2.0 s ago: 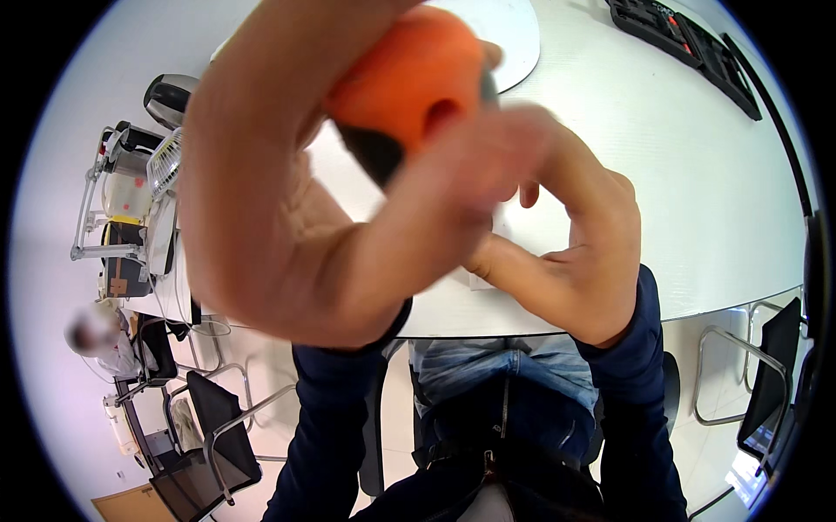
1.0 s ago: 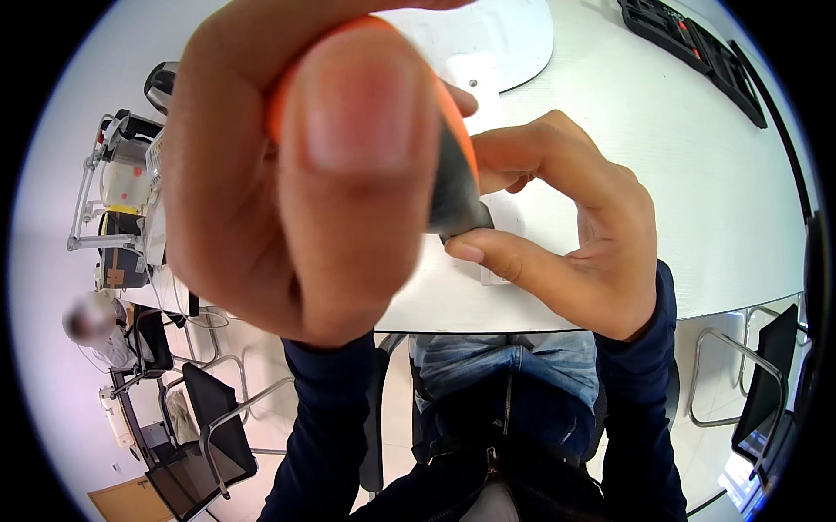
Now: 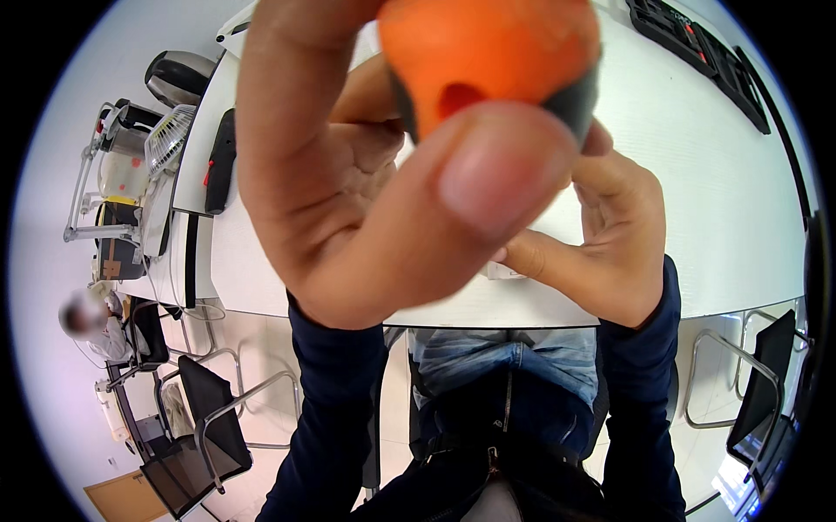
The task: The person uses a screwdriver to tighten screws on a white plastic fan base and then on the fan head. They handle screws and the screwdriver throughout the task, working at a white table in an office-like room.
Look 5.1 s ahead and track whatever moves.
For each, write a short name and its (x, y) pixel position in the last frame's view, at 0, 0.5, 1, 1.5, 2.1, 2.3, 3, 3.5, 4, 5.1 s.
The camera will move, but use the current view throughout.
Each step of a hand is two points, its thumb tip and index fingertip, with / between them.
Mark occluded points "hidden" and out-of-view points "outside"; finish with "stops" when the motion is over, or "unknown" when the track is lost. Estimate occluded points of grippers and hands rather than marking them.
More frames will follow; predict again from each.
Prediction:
orange and black screwdriver: (490, 65) (462, 184) (440, 140) (443, 166) (503, 180) (487, 146) (423, 125) (656, 110) (721, 118) (759, 114)
white round vented plastic housing with handle: (604, 23) (604, 23) (604, 23) (604, 23) (604, 23) (604, 23) (604, 23) (604, 23) outside (547, 96)
left hand: (242, 273)/outside (194, 186)/(251, 3) (122, 167)/outside (158, 323)/(228, 57) (331, 107)/outside (292, 120)/outside (297, 51)/outside (470, 158)/(438, 88) (526, 182)/(466, 91) (419, 285)/(461, 210)
right hand: (490, 249)/(479, 161) (460, 262)/(468, 174) (470, 258)/(485, 176) (465, 271)/(475, 184) (485, 250)/(482, 159) (472, 238)/(484, 152) (476, 211)/(470, 124) (658, 126)/(641, 66) (748, 120)/(734, 71) unknown

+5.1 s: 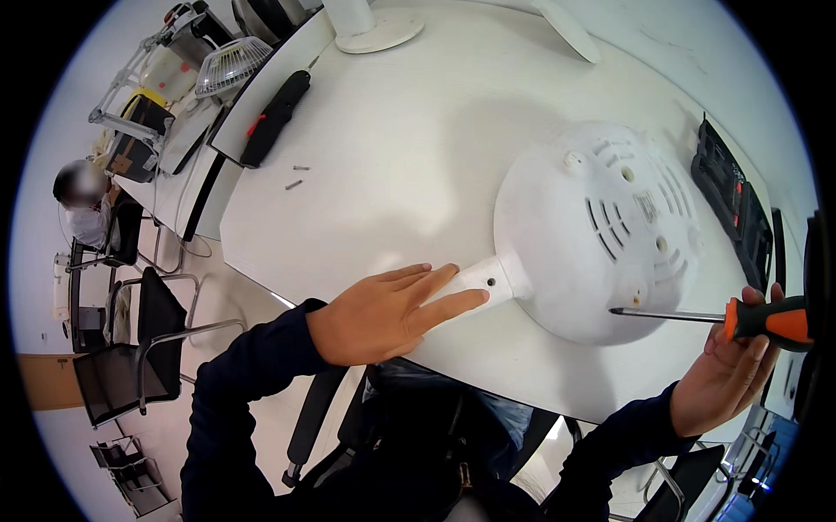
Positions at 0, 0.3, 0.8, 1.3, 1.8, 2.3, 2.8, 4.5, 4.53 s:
orange and black screwdriver: (745, 321) (739, 334) (711, 336) (728, 338) (786, 287) (805, 254) hidden hidden hidden
white round vented plastic housing with handle: (590, 235) (589, 246) (570, 258) (588, 258) stops
small metal screw: (302, 167) (302, 167) (302, 167) hidden hidden hidden (727, 150) (699, 169) (640, 215)
left hand: (417, 326)/(479, 289) (395, 292)/(457, 262) (381, 218)/(441, 205) (335, 181)/(328, 149) (305, 167)/(302, 167) (463, 86)/(450, 71) (683, 163)/(703, 125) (646, 189)/(695, 126) (646, 196)/(693, 130)
right hand: (761, 345)/(775, 299) (760, 354)/(773, 302) (736, 359)/(746, 278) (752, 351)/(760, 288) unknown

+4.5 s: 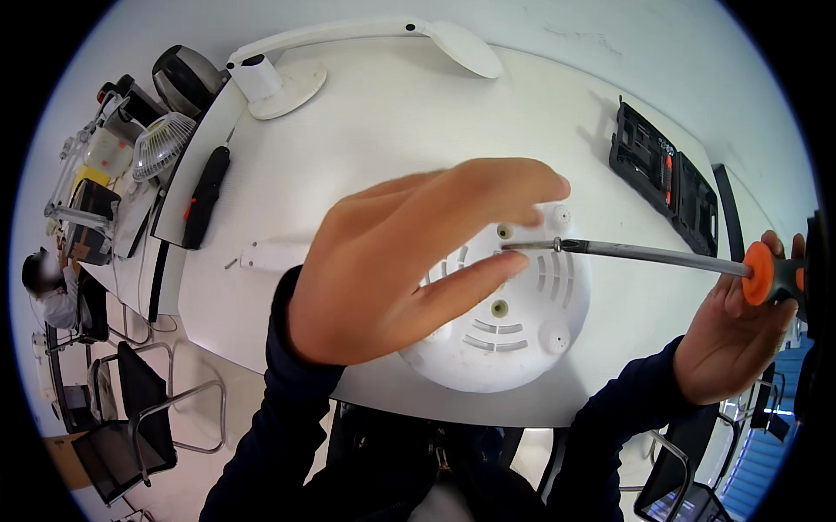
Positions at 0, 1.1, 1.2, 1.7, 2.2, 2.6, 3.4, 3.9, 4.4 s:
orange and black screwdriver: (755, 273) (686, 270) (698, 268) (721, 268) (731, 285) (732, 291) (720, 281) (707, 282) (708, 277)
small metal screw: (530, 245) (510, 299) (519, 291) (530, 273) (540, 284) (539, 282) (527, 284) (531, 292) (535, 300)
left hand: (494, 259)/(534, 185) (510, 310)/(511, 276) (509, 307)/(503, 280) (501, 285)/(496, 266) (511, 297)/(505, 275) (510, 297)/(503, 271) (499, 296)/(505, 271) (504, 303)/(508, 281) (500, 304)/(500, 281)
right hand: (791, 307)/(796, 244) (721, 286)/(738, 202) (737, 290)/(752, 206) (761, 304)/(775, 214) (763, 342)/(765, 254) (762, 352)/(769, 274) (756, 323)/(727, 253) (747, 321)/(739, 237) (744, 308)/(751, 209)

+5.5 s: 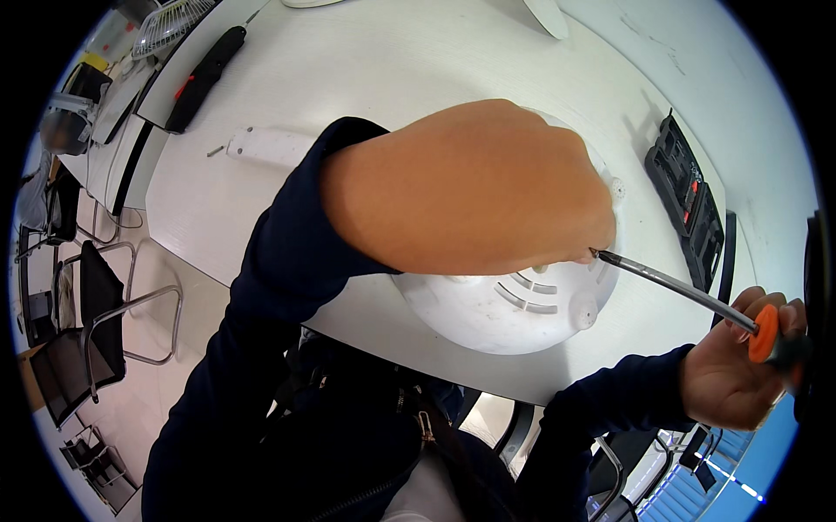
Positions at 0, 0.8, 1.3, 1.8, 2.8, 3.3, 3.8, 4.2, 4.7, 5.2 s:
orange and black screwdriver: (762, 331) (775, 391) (770, 390) (781, 376) (780, 385) (776, 385) (770, 349) (731, 299) (734, 303) (728, 298)
small metal screw: (592, 252) (624, 272) (630, 287) (637, 282) (644, 270) (638, 267) hidden hidden hidden (558, 269)
left hand: (554, 252)/(559, 229) (583, 281)/(587, 268) (582, 296)/(590, 278) (591, 293)/(608, 271) (594, 286)/(612, 254) (585, 284)/(602, 253) (575, 286)/(585, 247) (552, 270)/(565, 220) (564, 253)/(550, 211) (567, 245)/(543, 207)
right hand: (762, 385)/(784, 331) (761, 433)/(782, 408) (758, 436)/(780, 405) unknown

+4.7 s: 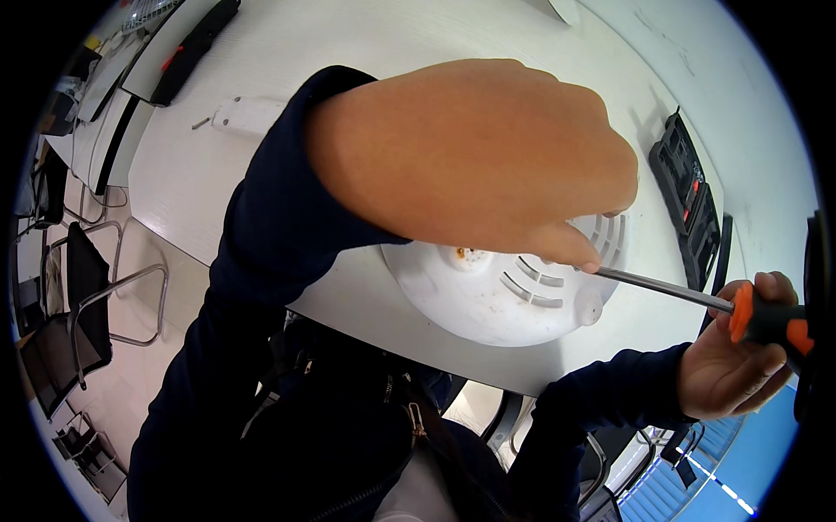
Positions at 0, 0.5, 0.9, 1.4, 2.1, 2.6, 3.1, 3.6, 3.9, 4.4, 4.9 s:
orange and black screwdriver: (742, 312) (737, 307) (736, 298) (722, 283) (708, 266) (710, 268) (710, 269) (710, 269) (710, 271) (707, 286) (709, 286)
small metal screw: hidden (565, 260) (558, 256) (553, 253) (548, 252) hidden hidden hidden hidden hidden hidden
left hand: (577, 245)/(563, 198) (581, 237)/(556, 193) (586, 230)/(569, 191) (573, 237)/(547, 198) (590, 242)/(564, 198) (570, 254)/(544, 212) (575, 256)/(554, 211) (577, 238)/(559, 193) (566, 259)/(538, 207) (564, 255)/(540, 205) (565, 246)/(536, 198)
right hand: (766, 358)/(807, 282) (763, 350)/(803, 277) (761, 339)/(803, 274) (748, 323)/(793, 260) (739, 302)/(779, 234) (739, 304)/(785, 238) (739, 297)/(785, 232) (744, 298)/(785, 234) (742, 302)/(786, 236) (737, 322)/(768, 259) (735, 326)/(784, 263)

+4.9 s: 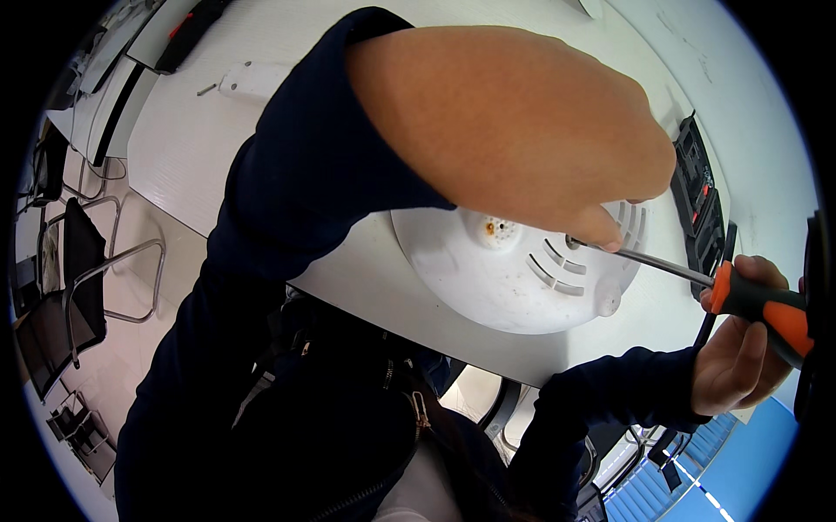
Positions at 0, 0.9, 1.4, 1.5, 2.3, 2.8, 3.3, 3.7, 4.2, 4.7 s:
orange and black screwdriver: (724, 287) (723, 291) (720, 296) (720, 297) (720, 301) (718, 302) (718, 303) (718, 301) (727, 302) (726, 284)
left hand: (592, 232)/(565, 180) (593, 228)/(565, 181) (594, 226)/(569, 177) (596, 228)/(572, 176) (591, 232)/(561, 178) (596, 239)/(575, 181) (602, 232)/(576, 179) (606, 239)/(585, 179) (605, 236)/(594, 184) (604, 237)/(588, 179)
right hand: (747, 328)/(795, 273) (742, 343)/(797, 278) (743, 350)/(785, 292) (745, 349)/(771, 295) (730, 357)/(800, 291) (740, 355)/(767, 306) (743, 359)/(771, 306) (742, 357)/(768, 300) (752, 346)/(773, 292) (759, 328)/(769, 274)

